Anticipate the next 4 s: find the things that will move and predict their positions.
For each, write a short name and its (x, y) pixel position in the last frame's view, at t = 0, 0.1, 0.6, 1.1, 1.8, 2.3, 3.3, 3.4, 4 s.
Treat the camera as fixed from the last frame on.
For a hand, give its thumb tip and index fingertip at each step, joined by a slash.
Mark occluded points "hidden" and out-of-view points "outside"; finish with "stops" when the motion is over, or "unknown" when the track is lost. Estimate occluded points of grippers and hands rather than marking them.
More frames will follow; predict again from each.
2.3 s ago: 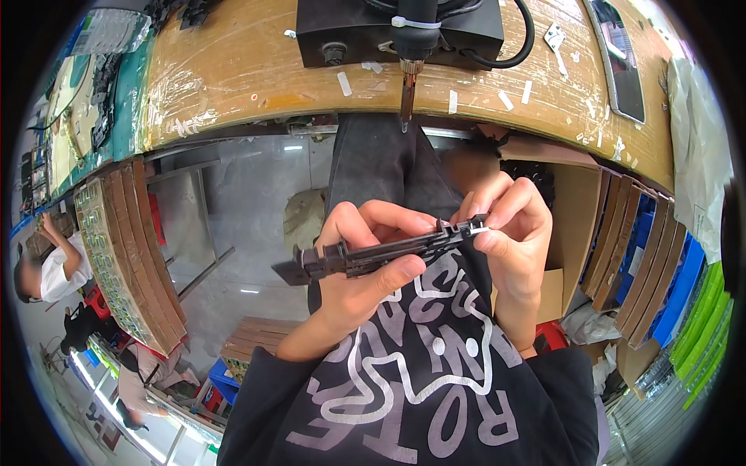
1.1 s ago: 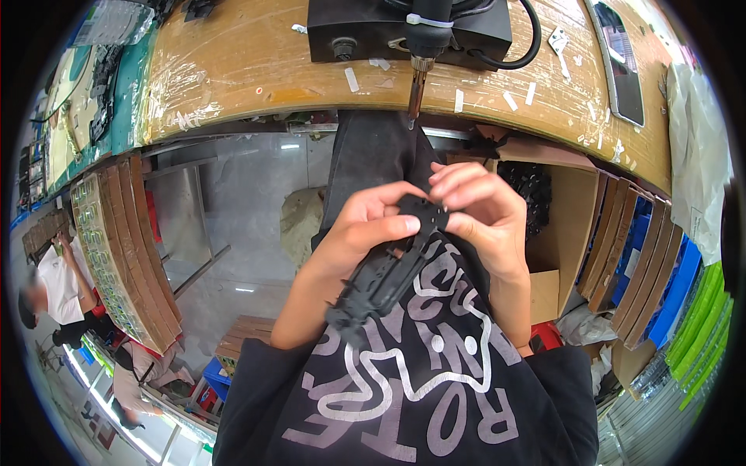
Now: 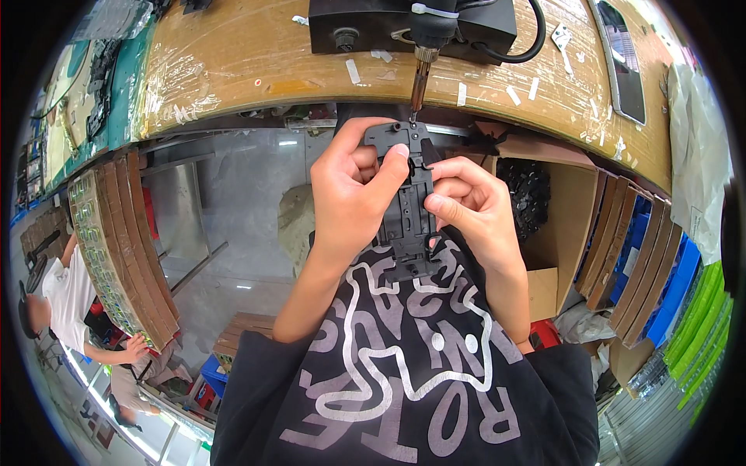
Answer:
right hand: (429, 201)/(427, 177) (431, 201)/(428, 176) (428, 200)/(425, 174) (429, 195)/(424, 172) (430, 187)/(426, 165) stops

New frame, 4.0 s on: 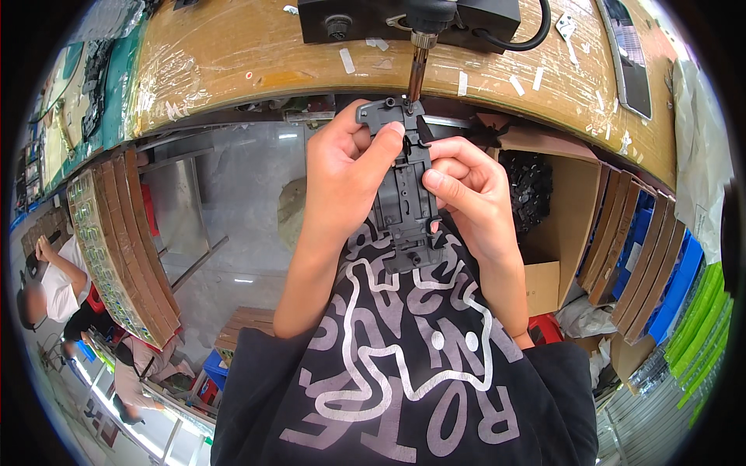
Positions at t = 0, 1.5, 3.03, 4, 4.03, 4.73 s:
black plastic chassis: hidden outside (189, 90) (429, 249) (429, 250) (430, 243)
left hand: (394, 129)/(402, 115) outside (184, 108)/(191, 82) (406, 270)/(409, 251) (405, 270)/(409, 252) (398, 266)/(409, 247)
right hand: (432, 176)/(423, 156) (645, 193)/(654, 199) unknown

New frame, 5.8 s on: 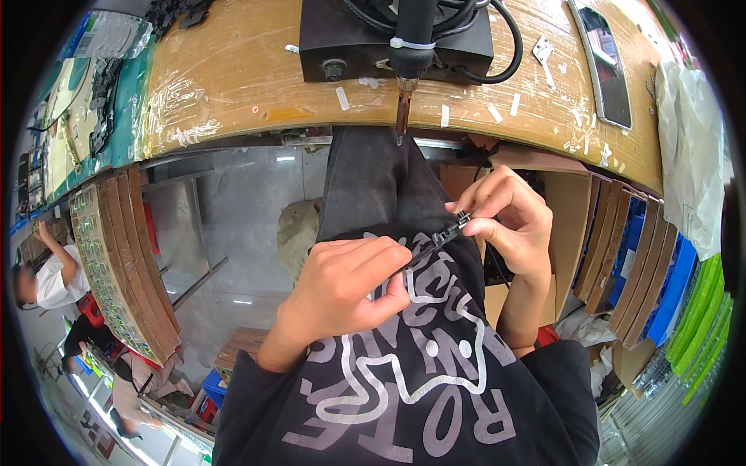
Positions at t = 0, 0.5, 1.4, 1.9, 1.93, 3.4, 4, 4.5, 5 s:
black plastic chassis: (417, 255) (421, 254) (408, 291) (374, 273) (373, 274) (395, 215) (395, 214) (396, 209) (395, 207)
left hand: (391, 275)/(400, 261) (390, 278)/(399, 266) (426, 256)/(438, 250) (407, 243)/(439, 234) (404, 244)/(437, 235) (389, 174)/(389, 161) (389, 172)/(387, 157) stops
right hand: (462, 227)/(480, 221) (461, 235)/(485, 222) (460, 272)/(464, 247) (434, 263)/(436, 240) (433, 262)/(435, 239) (417, 219)/(417, 215) (416, 217)/(418, 214) (415, 212)/(418, 208) (415, 210)/(416, 207)

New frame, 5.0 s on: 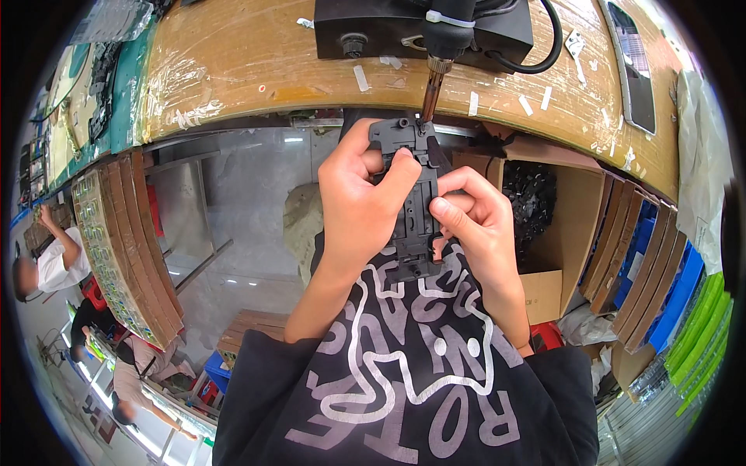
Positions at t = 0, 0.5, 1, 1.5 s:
black plastic chassis: (414, 198) (415, 197) (501, 174) hidden
left hand: (408, 155)/(407, 138) (410, 152)/(406, 132) (321, 161)/(311, 138) (185, 125)/(185, 106)
right hand: (435, 202)/(435, 199) (438, 199)/(435, 192) (513, 180)/(515, 182) (671, 257)/(675, 256)

